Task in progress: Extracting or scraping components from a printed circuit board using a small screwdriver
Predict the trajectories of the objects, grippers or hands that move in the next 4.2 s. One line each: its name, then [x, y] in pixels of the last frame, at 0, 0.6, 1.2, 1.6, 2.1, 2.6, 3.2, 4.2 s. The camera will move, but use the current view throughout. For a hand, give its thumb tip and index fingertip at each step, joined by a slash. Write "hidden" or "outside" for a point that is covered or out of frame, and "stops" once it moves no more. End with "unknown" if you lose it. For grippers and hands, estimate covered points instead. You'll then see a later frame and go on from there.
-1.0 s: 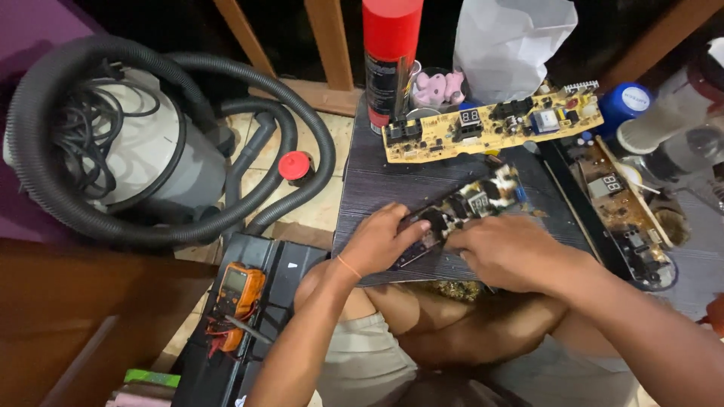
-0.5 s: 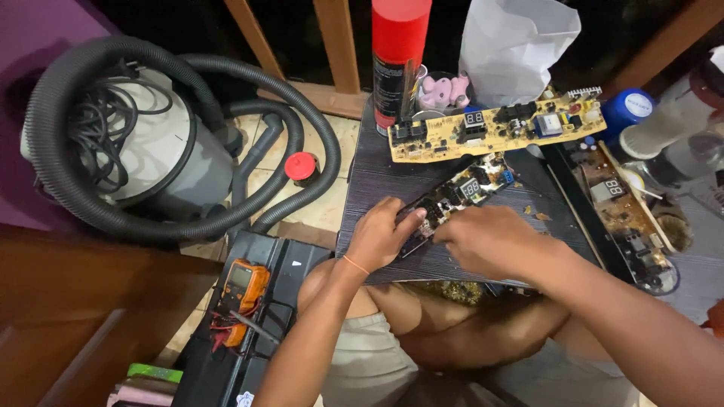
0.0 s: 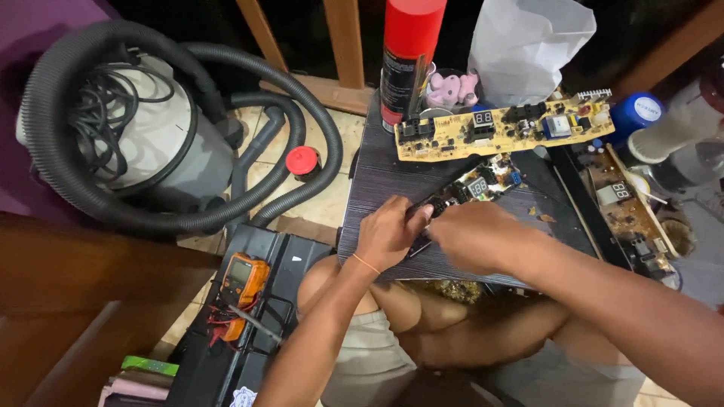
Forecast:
small screwdriver: hidden [441, 249] [439, 249] [439, 248] hidden hidden hidden [428, 262]
right hand: [452, 242]/[446, 249] [468, 274]/[448, 251] [468, 276]/[448, 254] [472, 276]/[446, 253] [462, 245]/[451, 247] [446, 247]/[441, 251] [432, 255]/[429, 220] [461, 286]/[435, 265]

